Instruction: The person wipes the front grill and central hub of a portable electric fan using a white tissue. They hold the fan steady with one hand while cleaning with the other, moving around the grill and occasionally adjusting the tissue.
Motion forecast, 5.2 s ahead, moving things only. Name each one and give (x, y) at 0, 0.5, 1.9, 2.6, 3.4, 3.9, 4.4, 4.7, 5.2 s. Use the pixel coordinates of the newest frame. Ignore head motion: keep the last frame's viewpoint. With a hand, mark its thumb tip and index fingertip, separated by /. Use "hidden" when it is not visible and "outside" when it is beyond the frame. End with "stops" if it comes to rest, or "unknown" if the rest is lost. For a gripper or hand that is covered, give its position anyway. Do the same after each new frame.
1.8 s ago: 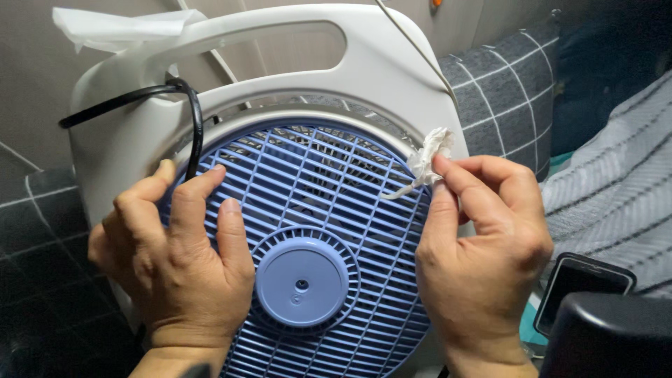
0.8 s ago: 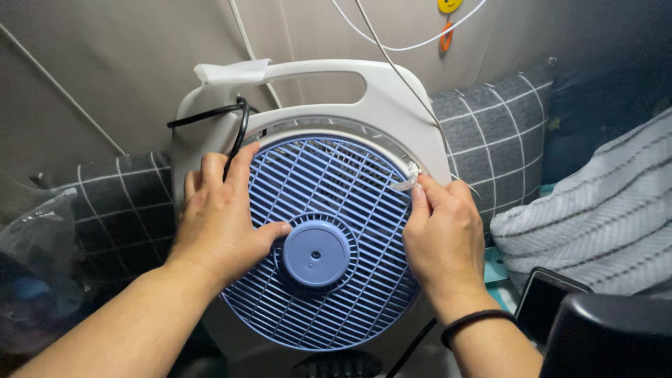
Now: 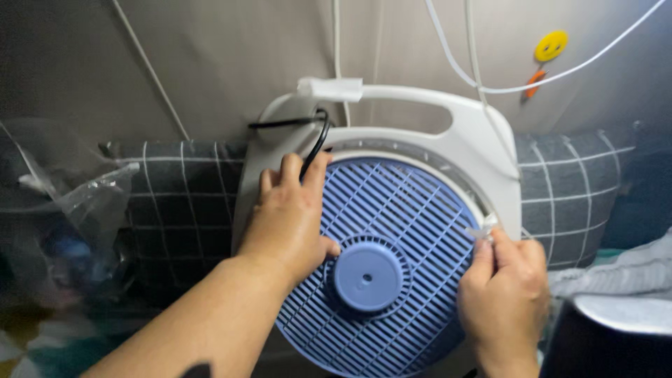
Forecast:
small crumpled white tissue: (485, 227) (499, 174) (528, 217) (468, 117) (333, 119) (319, 148) hidden hidden hidden
black power cord: (326, 126) (312, 88) (319, 76) (309, 82) (319, 79) (319, 91) (319, 96) (318, 96) (328, 105)
left hand: (337, 253)/(329, 150) (335, 224)/(310, 123) (343, 213)/(305, 124) (329, 218)/(299, 137) (295, 168)/(309, 133) (293, 170)/(295, 175) (280, 173)/(282, 178) (274, 169)/(284, 172) (286, 194)/(300, 196)
right hand: (481, 239)/(491, 224) (500, 188)/(500, 192) (525, 239)/(532, 241) (464, 134)/(473, 147) (347, 125)/(341, 108) (313, 160)/(310, 145) (303, 201)/(294, 179) (300, 221)/(301, 206) (286, 278)/(273, 269)

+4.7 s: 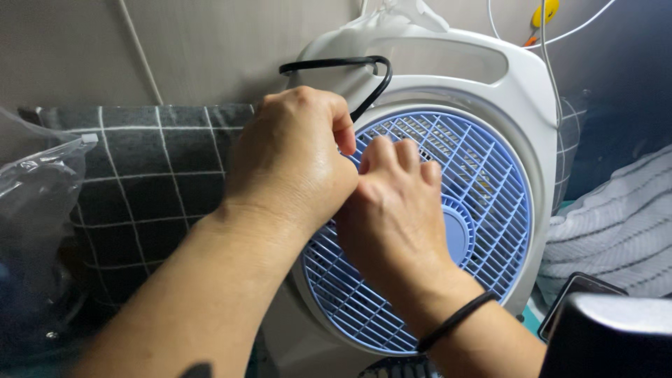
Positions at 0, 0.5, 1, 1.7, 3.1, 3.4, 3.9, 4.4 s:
small crumpled white tissue: hidden hidden (312, 306) (488, 221) (359, 180) (350, 211) (336, 286) (498, 208)
black power cord: (387, 77) (393, 88) (392, 91) (396, 98) (397, 89) stops
left hand: (334, 146)/(345, 150) (338, 173)/(352, 177) (328, 181)/(347, 181) (326, 192)/(344, 190) (332, 188)/(342, 192) (333, 195)/(338, 195) (330, 189)/(343, 192) (327, 192)/(347, 195)
right hand: (346, 203)/(347, 188) (330, 260)/(318, 250) (341, 324)/(319, 311) (489, 231)/(494, 213) (368, 203)/(341, 185) (370, 238)/(342, 211) (360, 296)/(329, 286) (499, 214)/(493, 192)

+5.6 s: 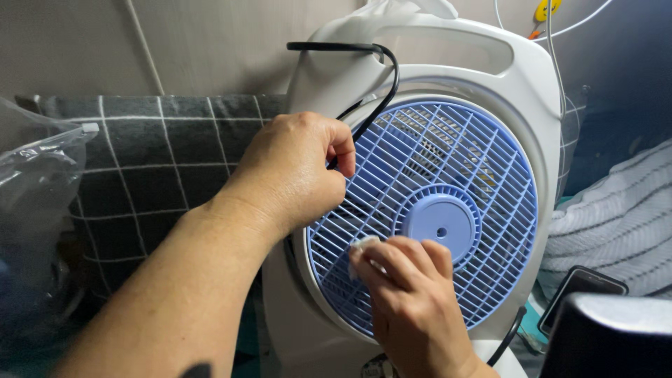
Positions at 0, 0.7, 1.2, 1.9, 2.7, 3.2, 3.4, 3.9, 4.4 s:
small crumpled white tissue: (362, 252) (409, 283) (485, 114) (406, 127) (395, 147) (387, 164) (385, 174) (362, 252) (379, 282)
right hand: (374, 278)/(354, 260) (410, 299)/(403, 289) (483, 119)/(481, 113) (397, 155)/(398, 135) (397, 160)/(389, 147) (393, 183)/(381, 171) (399, 197)/(381, 179) (384, 290)/(355, 260) (408, 291)/(383, 281)

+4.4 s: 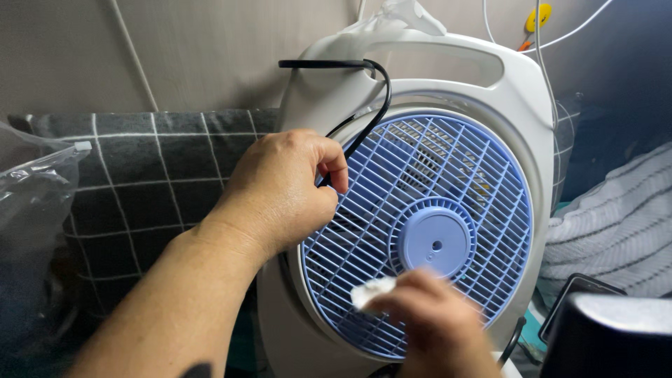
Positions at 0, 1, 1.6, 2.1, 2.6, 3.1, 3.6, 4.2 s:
small crumpled white tissue: (373, 293) (447, 166) (478, 160) (459, 158) (492, 200) (497, 244) (484, 274) (464, 300)
right hand: (402, 302)/(377, 293) (443, 180)/(439, 169) (484, 175)/(480, 169) (478, 166)/(467, 170) (504, 211)/(496, 212) (506, 260)/(500, 247) (490, 284)/(491, 279) (472, 302)/(471, 309)

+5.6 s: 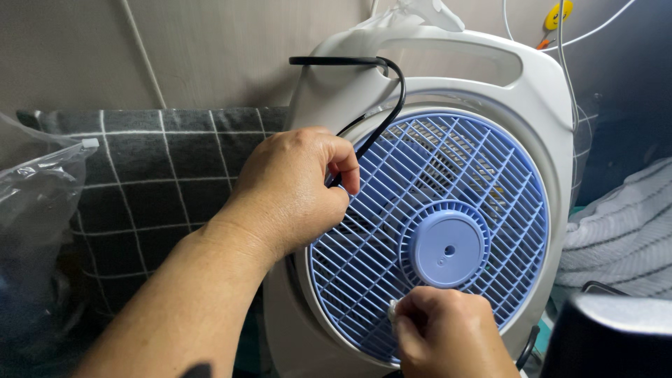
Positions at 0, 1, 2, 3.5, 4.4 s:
small crumpled white tissue: (394, 310) (413, 188) (396, 173) (370, 80) (325, 114)
black power cord: (403, 92) (405, 90) (407, 91) (418, 107) (418, 107)
left hand: (332, 193)/(349, 198) (339, 192)/(349, 195) (340, 190)/(352, 196) (293, 133)/(288, 114) (289, 117)/(286, 101)
right hand: (402, 316)/(401, 313) (422, 200)/(410, 201) (400, 201)/(398, 194) (377, 103)/(373, 86) (321, 123)/(330, 116)

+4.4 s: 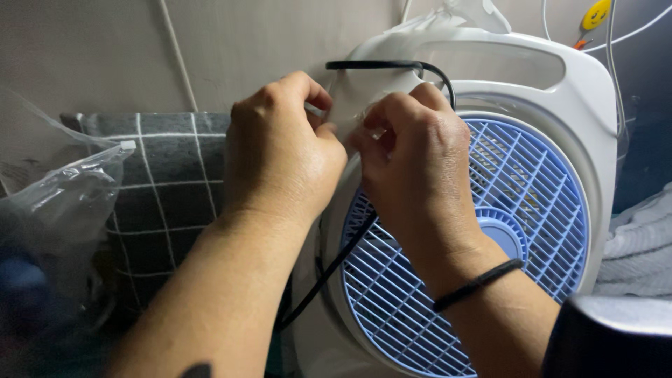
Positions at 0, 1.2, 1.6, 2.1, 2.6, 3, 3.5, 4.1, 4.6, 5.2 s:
small crumpled white tissue: (362, 121) (506, 155) (502, 156) (494, 159) (493, 159) (496, 160) (495, 156) (498, 161) (500, 160) (514, 145)
large white tissue sheet: (460, 17) (460, 17) (468, 0) (359, 19) (373, 40) (336, 41) (353, 123) (318, 71) (344, 130) (349, 127)
left hand: (324, 124)/(323, 108) (407, 65)/(422, 52) (447, 39)/outside outside/(344, 3) (225, 118)/(220, 105) (239, 109)/(238, 101) (327, 133)/(313, 114) (281, 84)/(274, 75) (347, 141)/(334, 120) (340, 146)/(336, 123)
right hand: (357, 130)/(367, 124) (505, 159)/(507, 156) (498, 166)/(505, 168) (488, 170)/(497, 177) (489, 168)/(496, 175) (491, 169)/(498, 175) (492, 171)/(498, 174) (493, 173)/(500, 177) (501, 174)/(506, 173) (526, 161)/(518, 156)

